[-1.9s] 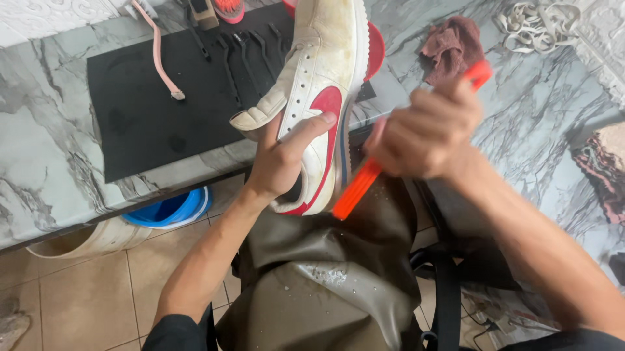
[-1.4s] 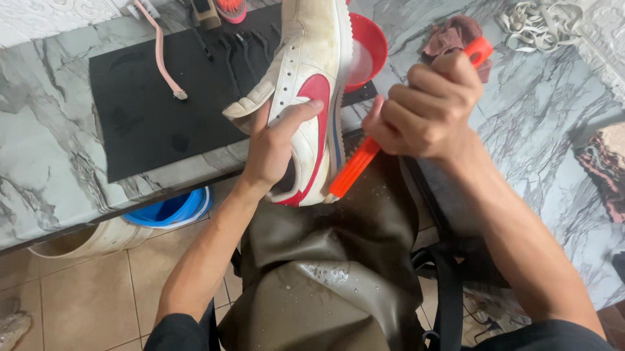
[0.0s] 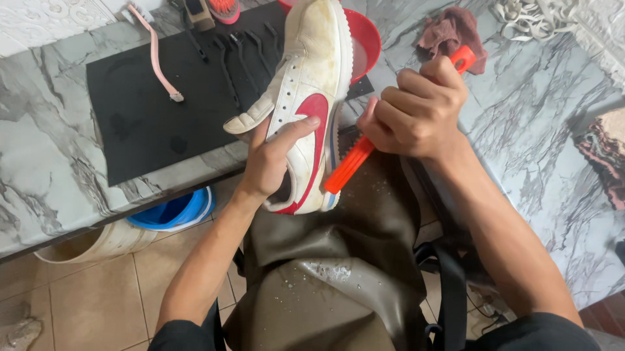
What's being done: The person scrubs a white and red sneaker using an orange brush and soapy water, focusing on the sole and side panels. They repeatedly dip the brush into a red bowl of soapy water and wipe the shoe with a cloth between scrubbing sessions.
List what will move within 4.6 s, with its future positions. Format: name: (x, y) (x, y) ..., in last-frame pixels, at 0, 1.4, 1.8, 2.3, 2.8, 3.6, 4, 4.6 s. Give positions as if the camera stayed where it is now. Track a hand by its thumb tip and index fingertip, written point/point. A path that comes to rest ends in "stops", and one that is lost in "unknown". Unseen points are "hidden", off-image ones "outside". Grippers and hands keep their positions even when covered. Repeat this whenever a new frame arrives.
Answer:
white and red sneaker: (308, 109) (316, 125) (309, 123) (279, 111) (256, 111) (227, 96) (216, 92) (219, 85)
long orange scrub brush: (398, 121) (397, 119) (383, 141) (400, 145) (363, 210) (369, 178) (359, 175) (335, 177)
left hand: (312, 129)/(320, 117) (299, 155)/(320, 148) (309, 157)/(300, 122) (275, 119)/(265, 98) (311, 138)/(275, 105) (305, 163)/(284, 137) (293, 156)/(269, 130) (292, 158)/(263, 129)
right hand: (378, 96)/(405, 132) (397, 102)/(404, 127) (375, 125)/(391, 148) (388, 116)/(408, 149) (342, 190)/(345, 168) (368, 181)/(361, 191) (357, 178)/(355, 192) (330, 176)/(328, 191)

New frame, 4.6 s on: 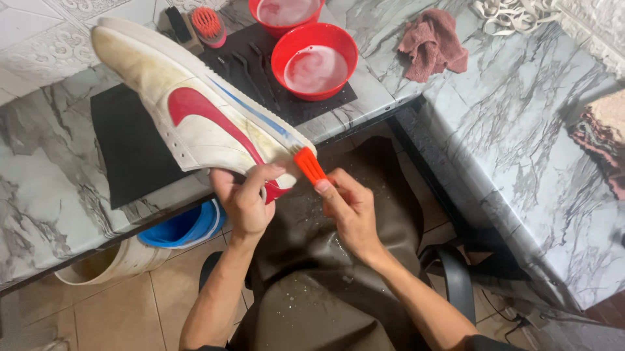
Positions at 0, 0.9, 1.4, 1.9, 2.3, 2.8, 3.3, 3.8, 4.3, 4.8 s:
white and red sneaker: (203, 109) (182, 115) (188, 117) (188, 116) (199, 116) (203, 114) (218, 113) (210, 111) (214, 109) (239, 106)
long orange scrub brush: (325, 187) (348, 179) (354, 61) (358, 58) (365, 183) (358, 179) (337, 180) (341, 189) (350, 178) (353, 178)
left hand: (278, 172)/(249, 146) (260, 163)/(216, 137) (259, 170)/(226, 143) (264, 168)/(241, 145) (281, 173)/(262, 150) (287, 175)/(264, 152) (281, 173)/(253, 151) (280, 159)/(244, 137) (266, 158)/(236, 130) (284, 177)/(269, 150)
right hand: (320, 187)/(319, 201) (338, 186)/(346, 184) (350, 72)/(350, 57) (358, 70)/(361, 61) (364, 187)/(360, 198) (353, 181)/(351, 197) (334, 180)/(331, 194) (340, 191)/(337, 205) (348, 178)/(342, 192) (349, 174)/(345, 194)

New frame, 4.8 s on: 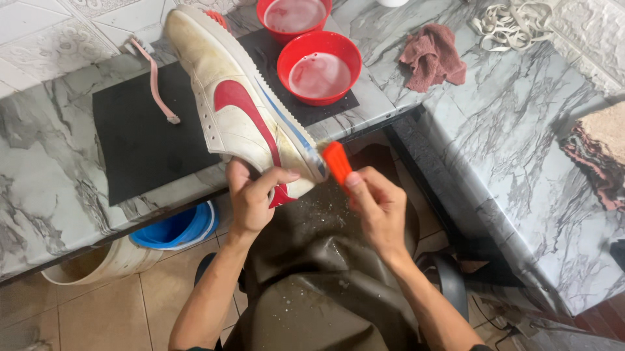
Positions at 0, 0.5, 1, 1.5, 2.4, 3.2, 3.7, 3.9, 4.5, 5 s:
white and red sneaker: (242, 109) (250, 112) (282, 115) (281, 119) (290, 115) (298, 121) (255, 104) (247, 103) (227, 98) (218, 105)
long orange scrub brush: (352, 183) (402, 172) (396, 146) (390, 154) (413, 132) (407, 117) (381, 122) (356, 166) (334, 196) (340, 204)
left hand: (284, 180)/(269, 153) (294, 180)/(284, 153) (307, 188)/(304, 160) (312, 189)/(287, 184) (315, 203)/(289, 201) (317, 210)/(307, 205) (295, 180)/(285, 166) (295, 187)/(285, 179) (294, 172)/(281, 147) (278, 172)/(257, 141)
right hand: (347, 179)/(343, 199) (393, 152)/(412, 180) (369, 128)/(399, 152) (372, 133)/(389, 165) (408, 107)/(417, 140) (394, 91)/(416, 127) (381, 117)/(380, 136) (354, 169)/(353, 177) (332, 199)/(332, 210) (338, 207)/(336, 214)

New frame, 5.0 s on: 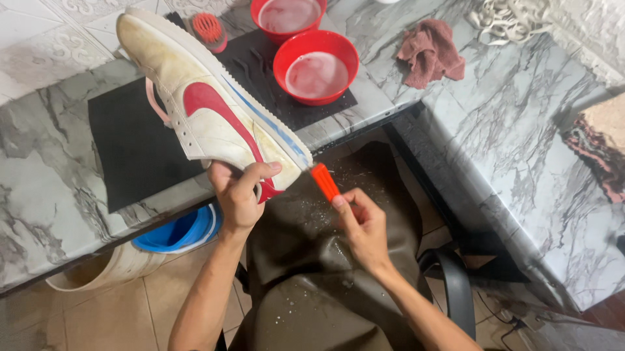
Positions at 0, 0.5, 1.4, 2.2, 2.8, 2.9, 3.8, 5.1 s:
white and red sneaker: (211, 105) (216, 106) (245, 113) (247, 109) (242, 112) (252, 118) (259, 114) (301, 125)
long orange scrub brush: (339, 202) (344, 190) (335, 188) (336, 193) (344, 191) (339, 194) (418, 157) (372, 187)
left hand: (275, 172)/(253, 141) (263, 160)/(235, 131) (273, 154)/(251, 122) (280, 156)/(256, 122) (272, 156)/(251, 126) (280, 159)/(260, 123) (293, 164)/(276, 125) (310, 220)/(297, 214)
right hand: (337, 204)/(336, 212) (344, 192)/(341, 199) (332, 185)/(325, 194) (335, 191)/(327, 200) (343, 189)/(334, 201) (339, 191)/(328, 204) (411, 154)/(410, 158) (334, 183)/(368, 201)

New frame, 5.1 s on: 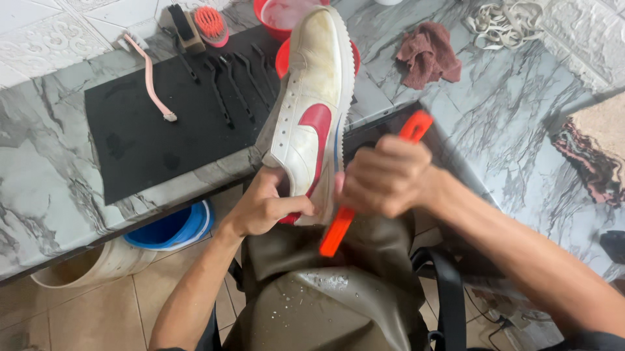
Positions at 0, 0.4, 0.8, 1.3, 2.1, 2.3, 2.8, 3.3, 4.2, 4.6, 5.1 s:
white and red sneaker: (308, 122) (296, 137) (323, 198) (332, 224) (329, 182) (329, 179) (327, 178) (318, 179) (336, 188) (336, 187) (327, 191)
long orange scrub brush: (376, 183) (407, 123) (443, 11) (342, 1) outside (341, 7) (350, 60) (425, 88) (421, 129) (395, 166) (420, 132)
left hand: (314, 215)/(301, 209) (308, 224)/(279, 225) (294, 266)/(323, 222) (320, 231)/(346, 210) (335, 199)/(326, 200) (337, 200)/(332, 199) (336, 194)/(342, 188) (328, 186)/(326, 180) (347, 197)/(350, 194) (347, 194)/(325, 202) (336, 201)/(332, 203)
right hand: (339, 178)/(372, 197) (389, 97)/(406, 136) outside/(463, 41) (339, 14)/outside (326, 6)/(322, 2) (342, 14)/(333, 9) (349, 71)/(348, 63) (420, 89)/(426, 98) (405, 107)/(431, 135) (371, 144)/(402, 169) (411, 110)/(426, 143)

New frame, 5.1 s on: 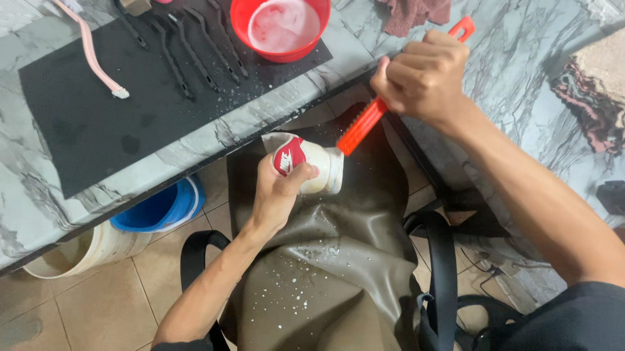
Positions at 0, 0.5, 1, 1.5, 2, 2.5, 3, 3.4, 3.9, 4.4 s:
long orange scrub brush: (404, 88) (384, 111) (372, 147) (390, 119) (404, 82) (395, 98) outside outside (399, 95) (391, 100)
left hand: (315, 174)/(311, 176) (309, 175)/(298, 184) (310, 178)/(288, 188) (312, 181)/(303, 170) (312, 182)/(300, 172) (305, 171)/(300, 177) (326, 207)/(318, 198) (316, 197)/(309, 171) (322, 176)/(318, 163) (326, 172)/(316, 167)
right hand: (393, 62)/(411, 100) (372, 86)/(391, 119) (343, 131)/(379, 153) (372, 92)/(398, 121) (385, 59)/(411, 90) (376, 72)/(400, 110) (327, 6)/outside (338, 10)/outside (374, 74)/(404, 109) (363, 82)/(391, 107)

